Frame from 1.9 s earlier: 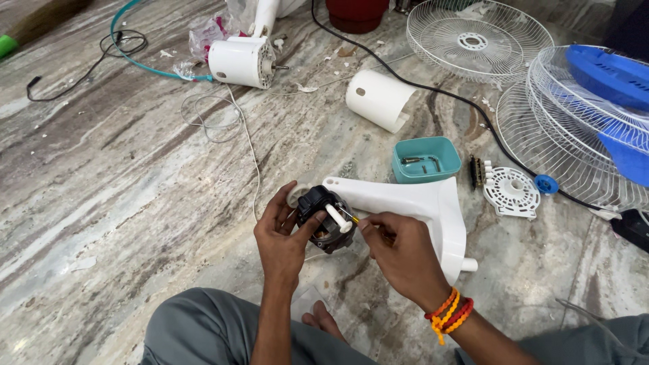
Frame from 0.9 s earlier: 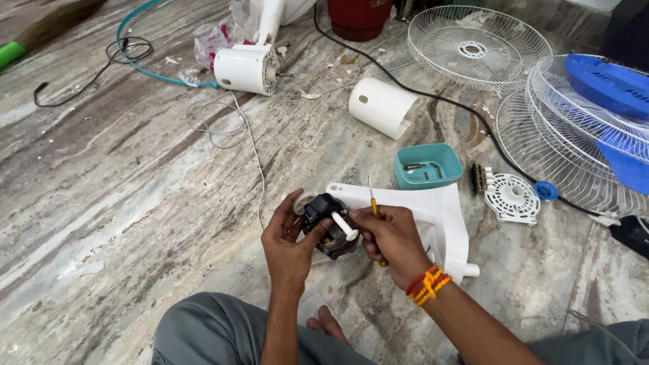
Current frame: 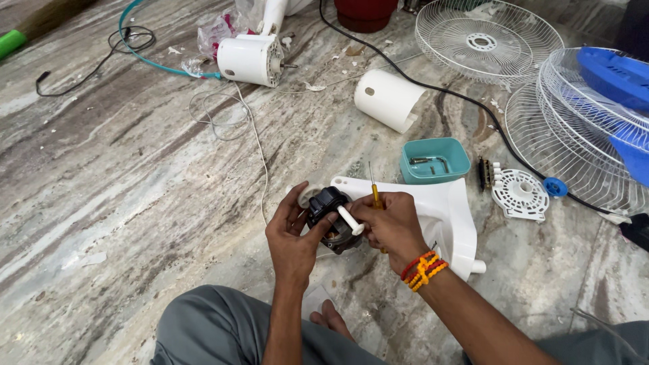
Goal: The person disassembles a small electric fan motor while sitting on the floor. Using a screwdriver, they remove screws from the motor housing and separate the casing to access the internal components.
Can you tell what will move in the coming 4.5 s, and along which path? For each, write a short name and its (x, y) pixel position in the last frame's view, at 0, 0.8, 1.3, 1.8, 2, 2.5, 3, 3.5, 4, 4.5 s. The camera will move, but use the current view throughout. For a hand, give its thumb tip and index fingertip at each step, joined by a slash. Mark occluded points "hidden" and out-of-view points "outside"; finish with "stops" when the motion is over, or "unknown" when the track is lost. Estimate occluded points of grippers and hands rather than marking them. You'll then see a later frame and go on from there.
yellow-handled screwdriver: (375, 195) (398, 194) (452, 149) (410, 163) (392, 190) (382, 197) (371, 204) (360, 211) (367, 234) (379, 224)
black gearbox cover with white knob: (347, 217) (348, 217) (348, 215) (346, 214) (344, 212) (353, 214) (354, 213) (355, 221) (353, 233) (352, 232)
left hand: (334, 219)/(308, 185) (335, 218)/(308, 185) (336, 215)/(309, 184) (331, 209)/(304, 181) (301, 199)/(301, 179) (318, 203)/(316, 186) (322, 201)/(317, 183) (318, 201)/(315, 188) (315, 201)/(314, 190) (311, 199)/(311, 191)
right hand: (351, 206)/(352, 213) (377, 203)/(378, 208) (437, 163)/(446, 168) (400, 169)/(395, 174) (361, 191)/(371, 189) (319, 231)/(355, 207) (324, 227)/(350, 202) (318, 231)/(357, 209) (336, 256)/(354, 213) (352, 263)/(344, 213)

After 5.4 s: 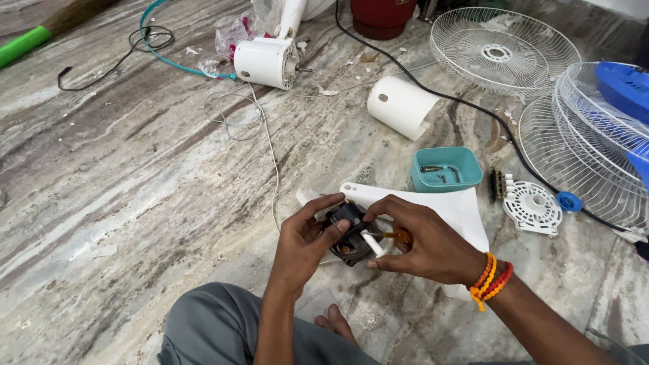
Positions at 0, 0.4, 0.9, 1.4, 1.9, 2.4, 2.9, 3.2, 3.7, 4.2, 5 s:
fan motor with black gearbox: (350, 233) (351, 232) (343, 227) (344, 225) (338, 218) (336, 222) (336, 229) (336, 236) (336, 233) (343, 228) (366, 236)
yellow-handled screwdriver: (396, 235) (397, 239) (430, 230) (401, 176) (384, 174) (390, 166) (348, 198) (344, 196) (352, 194) (395, 229) (399, 255)
black gearbox cover with white knob: (369, 239) (374, 240) (392, 226) (380, 176) (371, 174) (369, 169) stops
left hand: (347, 224)/(344, 199) (349, 225)/(339, 194) (335, 211)/(325, 191) (329, 205)/(322, 190) (295, 193)/(318, 187) (304, 195)/(314, 186) (302, 203)/(306, 203) (303, 206)/(306, 205) (304, 206)/(308, 203) (310, 209)/(311, 196) (352, 242)/(343, 218)
right hand: (369, 269)/(367, 223) (372, 276)/(356, 222) (403, 265)/(393, 215) (380, 196)/(393, 168) (374, 192)/(382, 169) (378, 176)/(388, 166) (330, 207)/(329, 194) (329, 207)/(329, 200) (334, 203)/(331, 196) (387, 235)/(380, 230) (378, 264)/(388, 237)

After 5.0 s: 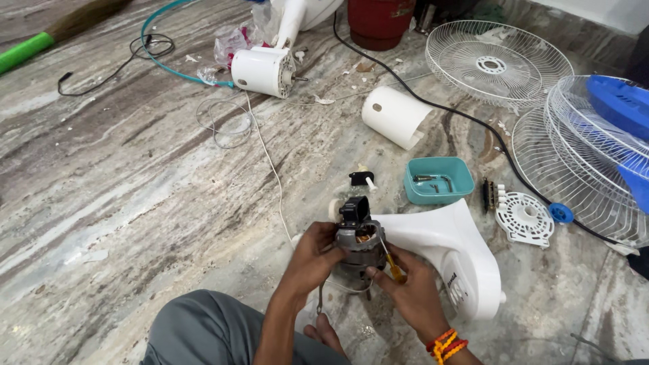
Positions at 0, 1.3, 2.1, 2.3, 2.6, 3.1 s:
fan motor with black gearbox: (359, 243) (376, 242) (382, 266) (380, 259) (373, 256) (375, 254)
yellow-handled screwdriver: (391, 264) (418, 243) (430, 277) stops
left hand: (345, 250)/(337, 226) (397, 269)/(354, 237) (374, 299)/(380, 229) (394, 284)/(356, 233) (383, 274)/(343, 241) (385, 265)/(349, 241)
right hand: (370, 272)/(381, 245) (428, 262)/(428, 249) (433, 288)/(432, 275) (431, 289)/(429, 277) (434, 293)/(430, 283) (435, 295)/(429, 283)

